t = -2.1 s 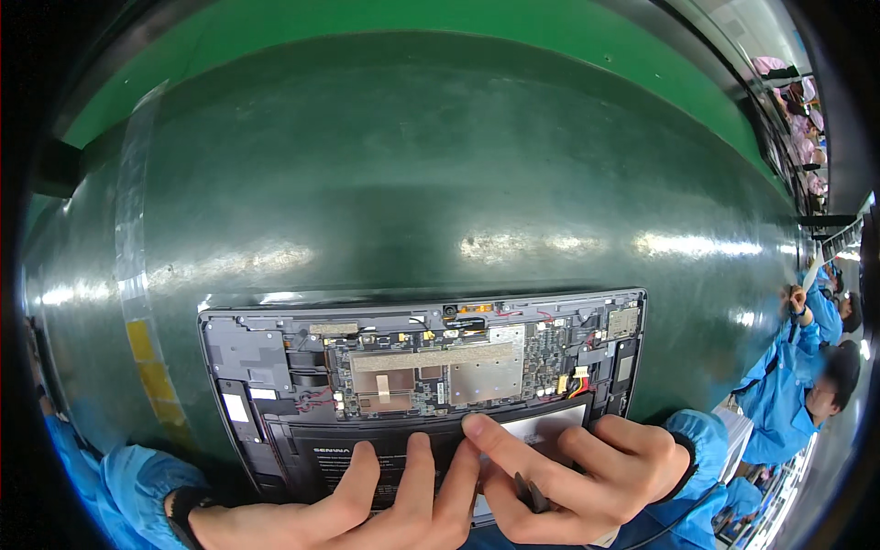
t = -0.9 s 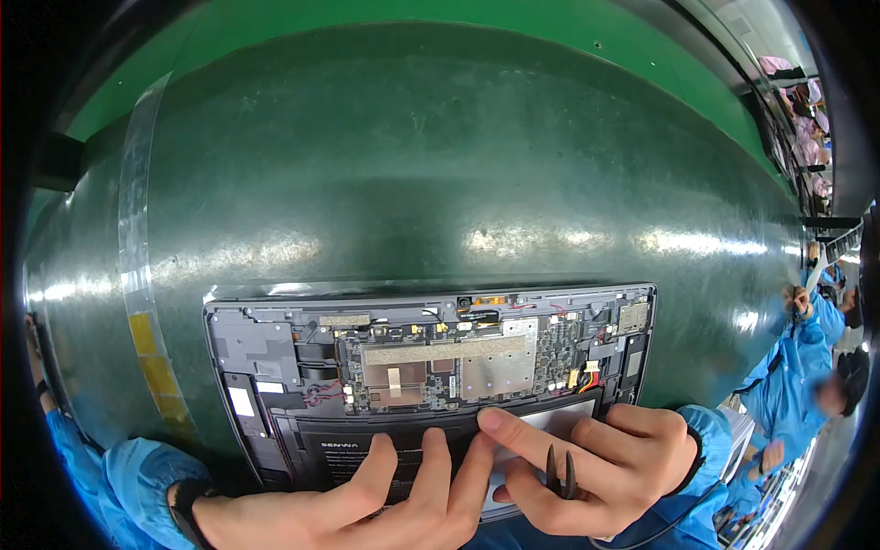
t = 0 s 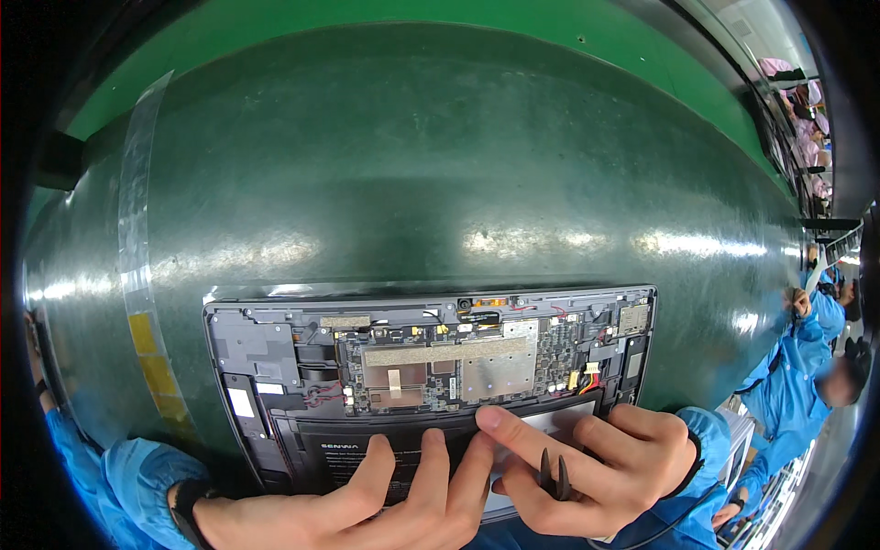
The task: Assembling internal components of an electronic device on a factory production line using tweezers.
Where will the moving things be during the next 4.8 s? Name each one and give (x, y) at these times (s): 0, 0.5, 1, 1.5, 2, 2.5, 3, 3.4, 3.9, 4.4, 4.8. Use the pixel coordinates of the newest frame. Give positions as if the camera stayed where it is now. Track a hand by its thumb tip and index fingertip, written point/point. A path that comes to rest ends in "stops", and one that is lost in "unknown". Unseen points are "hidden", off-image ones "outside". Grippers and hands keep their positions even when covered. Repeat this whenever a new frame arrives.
black tweezers: (554, 480) (555, 480) (661, 520) (620, 425) (601, 426) (547, 473) (616, 463) (547, 495) (542, 500) (549, 488) (563, 480)
left hand: (442, 516)/(455, 468) (441, 515)/(458, 467) (431, 507)/(452, 456) (426, 511)/(443, 464) (430, 507)/(447, 458) (445, 507)/(450, 459) (457, 502)/(474, 445) (449, 498)/(476, 449) (463, 507)/(476, 447) (464, 492)/(481, 435) (462, 497)/(480, 439)
right hand: (540, 456)/(527, 471) (543, 455)/(529, 471) outside/(561, 473) (600, 435)/(596, 407) (602, 415)/(601, 374) (540, 464)/(510, 403) (551, 466)/(541, 434) (549, 439)/(514, 418) (529, 442)/(511, 416) (561, 426)/(520, 405) (559, 459)/(547, 407)

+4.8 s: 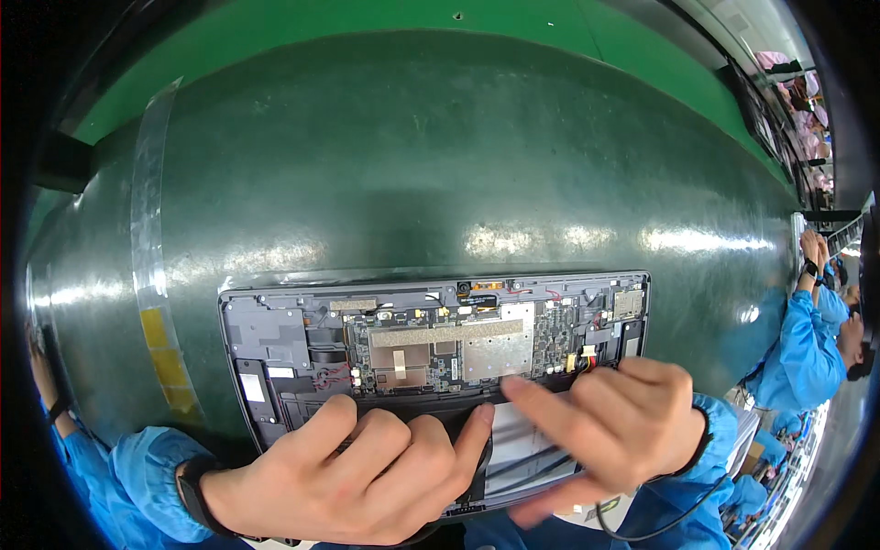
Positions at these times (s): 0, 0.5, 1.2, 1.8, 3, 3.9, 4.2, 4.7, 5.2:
black tweezers: (543, 465) (591, 391) (603, 392) (592, 391) (613, 389) (565, 374) (617, 468) (498, 440) (502, 430)
left hand: (443, 478)/(460, 420) (465, 482)/(478, 418) (453, 478)/(479, 423) (453, 484)/(475, 427) (494, 486)/(511, 429) (428, 468)/(449, 407) (449, 461)/(471, 402) (410, 446)/(419, 396) (415, 446)/(424, 402)
right hand: (540, 444)/(526, 390) (576, 419)/(579, 356) (585, 405)/(592, 384) (584, 396)/(590, 388) (607, 384)/(603, 391) (560, 369)/(554, 374) (569, 460)/(596, 389) (504, 407)/(486, 363) (523, 403)/(497, 359)

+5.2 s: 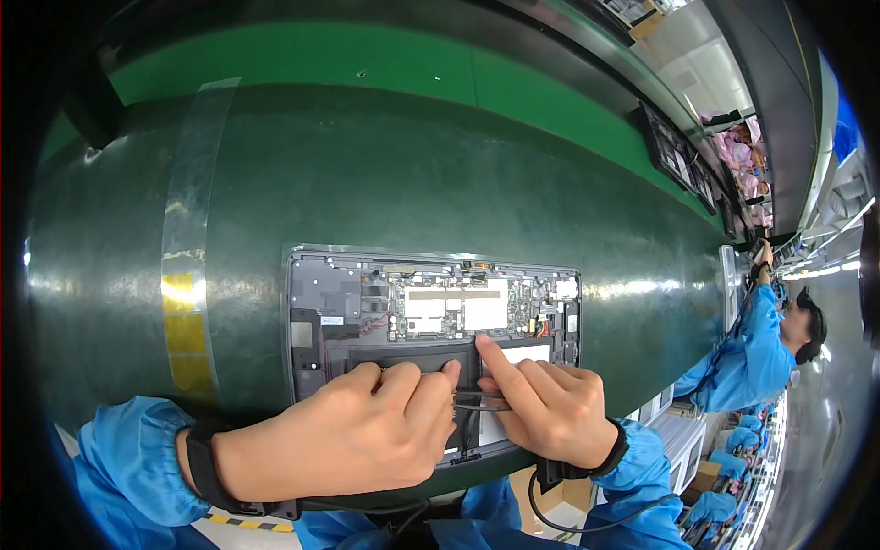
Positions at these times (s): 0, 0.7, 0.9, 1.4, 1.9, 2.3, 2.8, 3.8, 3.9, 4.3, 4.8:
black tweezers: (490, 401) (487, 397) (477, 397) (489, 396) (534, 383) (498, 536) (421, 538) (237, 193) (230, 194) (234, 193) (235, 188)
left hand: (422, 418)/(430, 375) (413, 416)/(427, 371) (411, 419)/(424, 371) (407, 416)/(430, 371) (416, 424)/(436, 379) (437, 546)/(408, 527) outside (212, 372)/(197, 295) stops
right hand: (501, 384)/(485, 337) (485, 394)/(477, 332) (485, 395)/(474, 334) (496, 387)/(482, 334) (515, 388)/(523, 325) outside/(490, 519) (380, 544)/(389, 521) (223, 196)/(236, 187) (216, 199)/(227, 190) (221, 198)/(232, 190) (221, 207)/(226, 198)

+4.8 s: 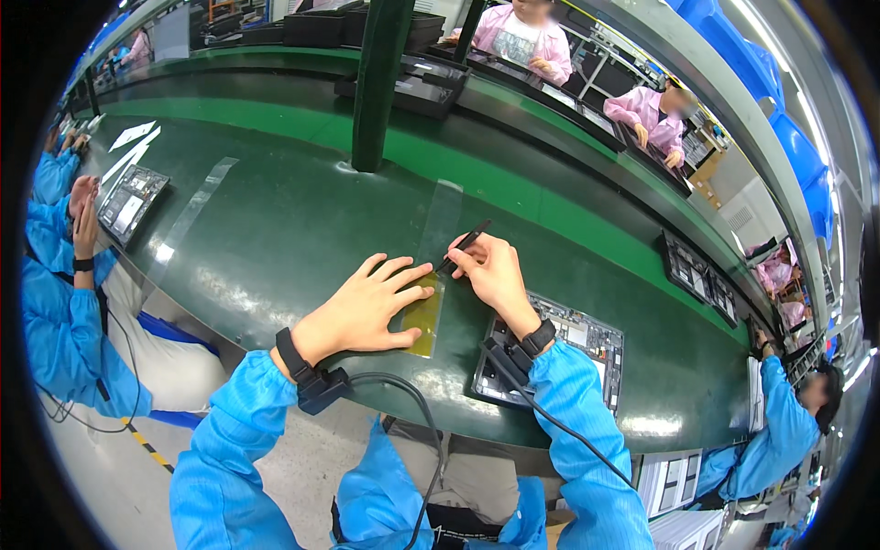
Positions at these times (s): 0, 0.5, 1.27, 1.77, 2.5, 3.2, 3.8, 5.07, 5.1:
black tweezers: (463, 246) (470, 240) (639, 380) (611, 390) (608, 386) (627, 390) (478, 252) (468, 262) (468, 262)
small yellow tape piece: (435, 276) (440, 271) (596, 370) (568, 377) (565, 377) hidden hidden hidden hidden
left hand: (413, 334)/(430, 290) (413, 335)/(429, 290) (460, 436)/(474, 377) (526, 401)/(569, 376) (529, 411)/(572, 386) (534, 412)/(569, 384) (406, 325)/(425, 285) (411, 342)/(439, 298) (411, 342)/(440, 298)
right hand: (454, 252)/(453, 249) (458, 241)/(459, 241) (635, 372)/(628, 370) (611, 382)/(603, 380) (605, 377)/(597, 378) (624, 380)/(617, 381) (470, 256)/(467, 255) (458, 269)/(459, 267) (458, 269)/(459, 267)

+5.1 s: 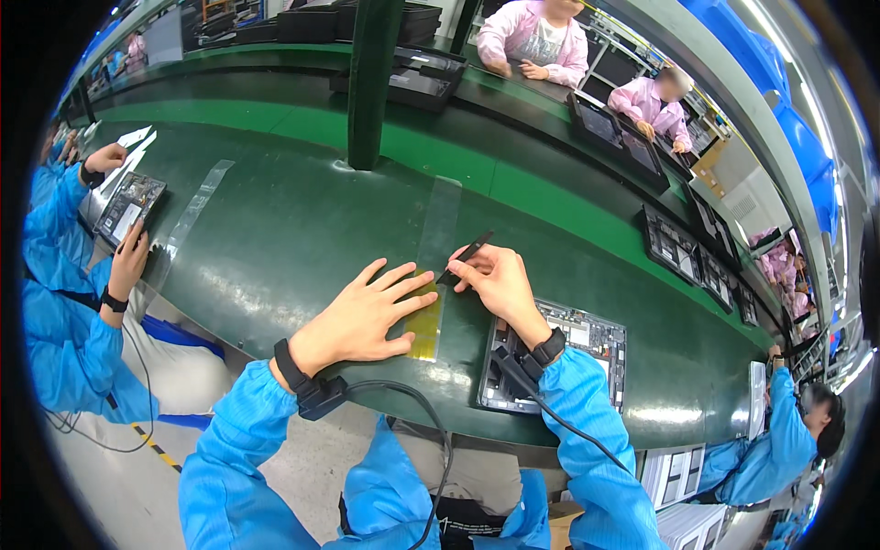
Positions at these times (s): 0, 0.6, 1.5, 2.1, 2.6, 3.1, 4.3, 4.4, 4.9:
black tweezers: (463, 257) (492, 248) (638, 315) (633, 320) (626, 323) (626, 325) (633, 330) stops
small yellow tape piece: (432, 286) (456, 275) (611, 342) (607, 348) (603, 356) (603, 358) (612, 362) stops
left hand: (408, 339)/(435, 294) (411, 339)/(438, 298) (579, 382)/(606, 348) (583, 406)/(599, 376) (579, 405)/(592, 379) (579, 406)/(592, 380) (588, 407)/(600, 383) stops
right hand: (453, 264)/(455, 262) (483, 246)/(481, 245) (635, 315)/(625, 316) (629, 321)/(621, 324) (620, 327)/(613, 330) (620, 329)/(615, 332) (629, 333)/(621, 336) stops

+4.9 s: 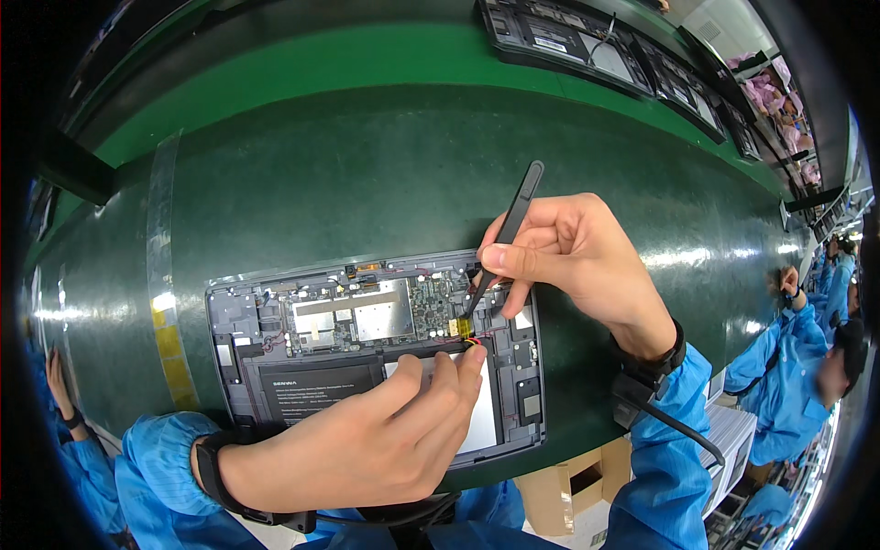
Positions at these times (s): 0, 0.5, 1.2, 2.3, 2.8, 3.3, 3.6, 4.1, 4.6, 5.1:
open tablet chassis: (377, 362) (377, 362) (377, 362) (377, 362) (346, 347) (223, 344) (93, 333) (86, 314) stops
open tablet chassis: (565, 40) (565, 40) (565, 40) (565, 40) (565, 40) (565, 40) (565, 40) (565, 40) (502, 33) (395, 211)
black tweezers: (507, 236) (512, 237) (513, 207) (555, 265) (567, 335) (497, 370) (518, 263) hidden hidden hidden
left hand: (427, 432)/(447, 376) (434, 431)/(459, 378) (404, 436)/(437, 380) (296, 293)/(282, 231) (223, 370)/(254, 355) (134, 369)/(171, 346) (84, 382)/(83, 360) (59, 341)/(57, 333) (376, 6)/(379, 37) (197, 219)/(240, 218)
right hand: (487, 251)/(483, 255) (490, 255)/(486, 259) (488, 224)/(477, 217) (555, 257)/(520, 251) (573, 333)/(549, 335) (485, 366)/(477, 361) (513, 277)/(501, 272) (597, 90)/(589, 94) (566, 63)/(556, 83) (564, 240)/(561, 235)

